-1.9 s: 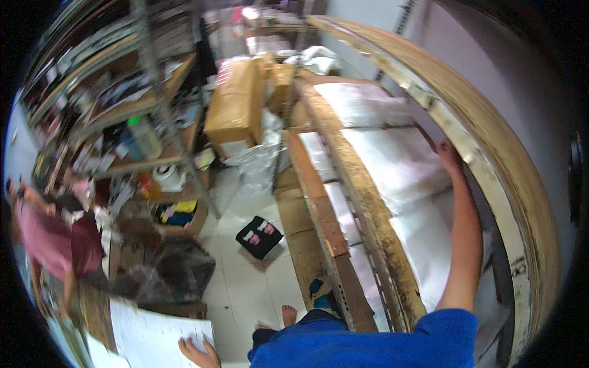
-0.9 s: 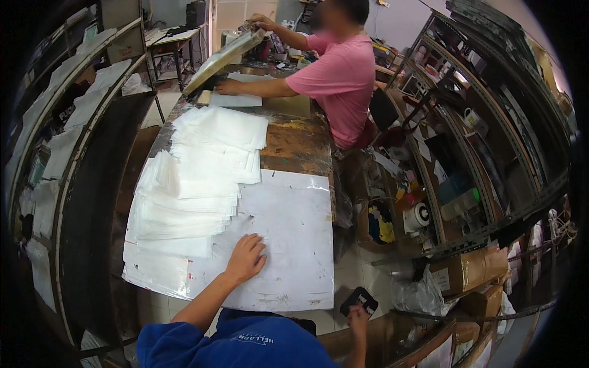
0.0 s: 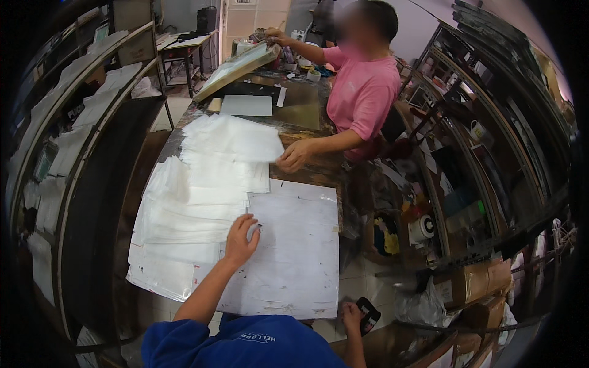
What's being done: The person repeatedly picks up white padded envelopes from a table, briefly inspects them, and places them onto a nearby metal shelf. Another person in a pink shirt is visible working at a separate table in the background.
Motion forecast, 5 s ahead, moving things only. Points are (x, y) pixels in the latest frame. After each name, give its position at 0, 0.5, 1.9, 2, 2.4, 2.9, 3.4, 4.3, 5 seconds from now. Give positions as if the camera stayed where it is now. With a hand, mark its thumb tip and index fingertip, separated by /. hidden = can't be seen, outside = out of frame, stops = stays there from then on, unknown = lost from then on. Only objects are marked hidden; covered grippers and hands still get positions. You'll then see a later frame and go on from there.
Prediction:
white printed plastic envelope: (254, 145) (256, 182) outside outside outside outside hidden hidden hidden
left hand: (256, 231)/(255, 222) (255, 207)/(254, 205) (320, 283)/(321, 279) (321, 283)/(321, 278) (321, 281)/(321, 278) (316, 284)/(318, 280) (310, 284)/(315, 279) (258, 268)/(254, 252) (258, 268)/(254, 252)
right hand: (344, 304)/(343, 304) (348, 318)/(347, 318) unknown

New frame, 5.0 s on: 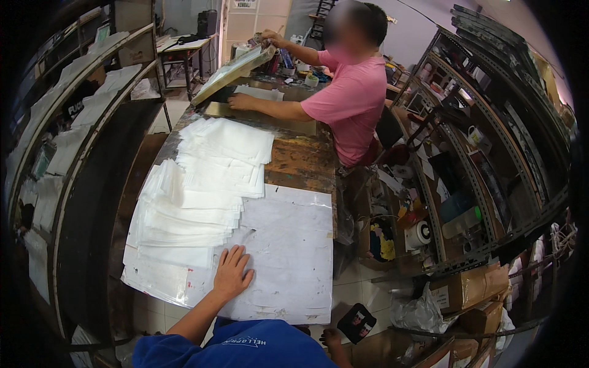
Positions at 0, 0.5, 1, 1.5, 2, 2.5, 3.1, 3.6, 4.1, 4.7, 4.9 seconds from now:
white printed plastic envelope: (260, 93) (260, 93) (260, 93) (276, 211) (281, 241) (286, 268) (310, 281) (423, 311) (496, 366) outside outside
left hand: (251, 272)/(247, 257) (250, 272)/(248, 257) (247, 260)/(245, 249) (278, 250)/(277, 244) (291, 280)/(288, 280) (300, 312)/(297, 309) (318, 322)/(316, 317) (317, 283)/(314, 278) (309, 275)/(307, 270) (306, 271)/(300, 264) (306, 270)/(300, 264)
right hand: (325, 330)/(323, 331) (319, 336)/(320, 337) (317, 336)/(317, 337) (321, 344)/(321, 346) (348, 307)/(349, 301) (312, 307)/(314, 295) (329, 310)/(330, 306) (440, 311)/(444, 306) unknown

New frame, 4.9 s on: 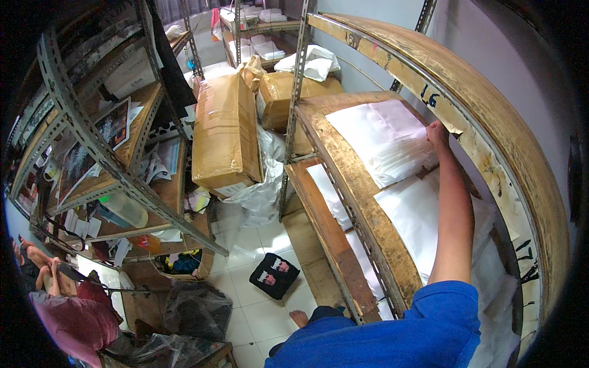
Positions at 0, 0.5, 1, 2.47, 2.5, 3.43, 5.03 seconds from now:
white printed plastic envelope: hidden hidden hidden outside (210, 367) (360, 130) hidden
right hand: (428, 127)/(431, 128) (392, 101)/(394, 101) (207, 240)/(206, 232) (218, 367)/(217, 364) (218, 359)/(216, 355) (393, 119)/(395, 120) (276, 322)/(275, 318)

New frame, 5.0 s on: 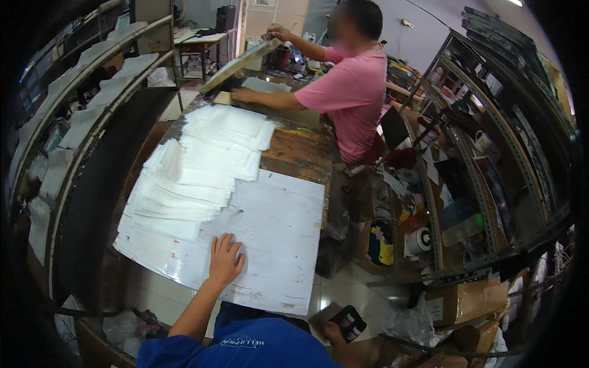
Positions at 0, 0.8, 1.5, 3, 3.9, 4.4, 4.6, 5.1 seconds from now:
white printed plastic envelope: (267, 86) (267, 86) (241, 190) (303, 272) (404, 327) outside outside outside
left hand: (245, 256)/(243, 245) (243, 245)/(240, 235) (236, 217)/(235, 215) (282, 250)/(295, 248) (267, 252)/(265, 241) (271, 255)/(265, 241) (265, 248)/(262, 235) (264, 247)/(264, 234)
right hand: (324, 327)/(326, 327) (317, 325)/(319, 323) (328, 320)/(326, 323) (339, 298)/(343, 297) (408, 341)/(407, 341) outside outside outside

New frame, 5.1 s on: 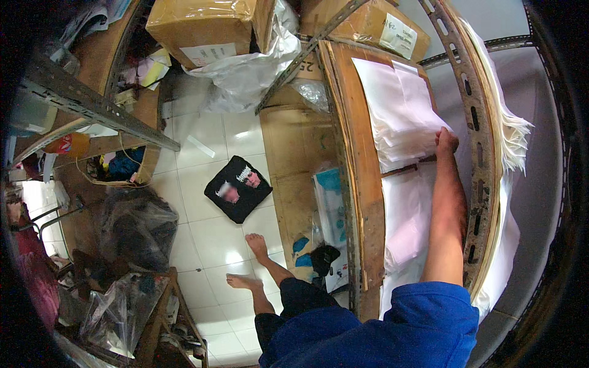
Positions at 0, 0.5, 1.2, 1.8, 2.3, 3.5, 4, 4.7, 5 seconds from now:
white printed plastic envelope: (398, 99) (394, 111) (394, 111) (394, 111) (394, 111) hidden hidden hidden hidden
white printed plastic envelope: hidden hidden hidden hidden outside (398, 98) hidden hidden hidden
right hand: (439, 128)/(438, 133) (399, 125)/(398, 118) (221, 304)/(219, 301) outside (303, 208)/(303, 196) (396, 119)/(398, 121) (343, 153)/(339, 157) (231, 299)/(234, 293) (250, 287)/(251, 281)

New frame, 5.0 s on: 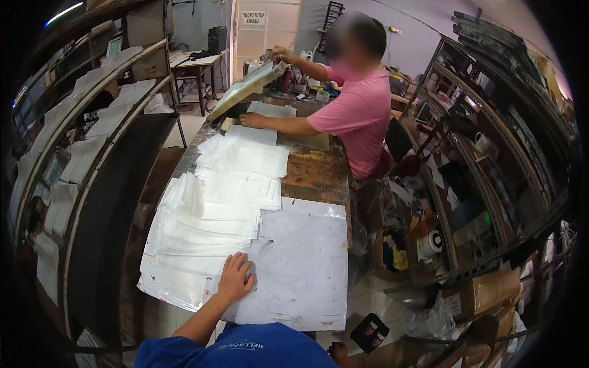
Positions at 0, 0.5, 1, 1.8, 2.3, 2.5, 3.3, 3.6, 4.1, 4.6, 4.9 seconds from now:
white printed plastic envelope: (272, 110) (272, 110) (261, 201) (281, 229) (361, 318) (379, 343) outside outside outside hidden hidden
left hand: (251, 277)/(250, 264) (249, 275)/(249, 266) (267, 239)/(270, 226) (295, 265)/(293, 266) (354, 341)/(356, 339) (358, 345)/(366, 341) (331, 300)/(328, 293) (330, 301)/(329, 295) (334, 310)/(342, 304) (285, 285)/(288, 274) (274, 284)/(274, 272)
right hand: (333, 342)/(332, 343) (328, 340)/(329, 341) (328, 351)/(329, 351) (349, 319)/(352, 313) (364, 340)/(363, 339) (383, 357)/(383, 355) unknown

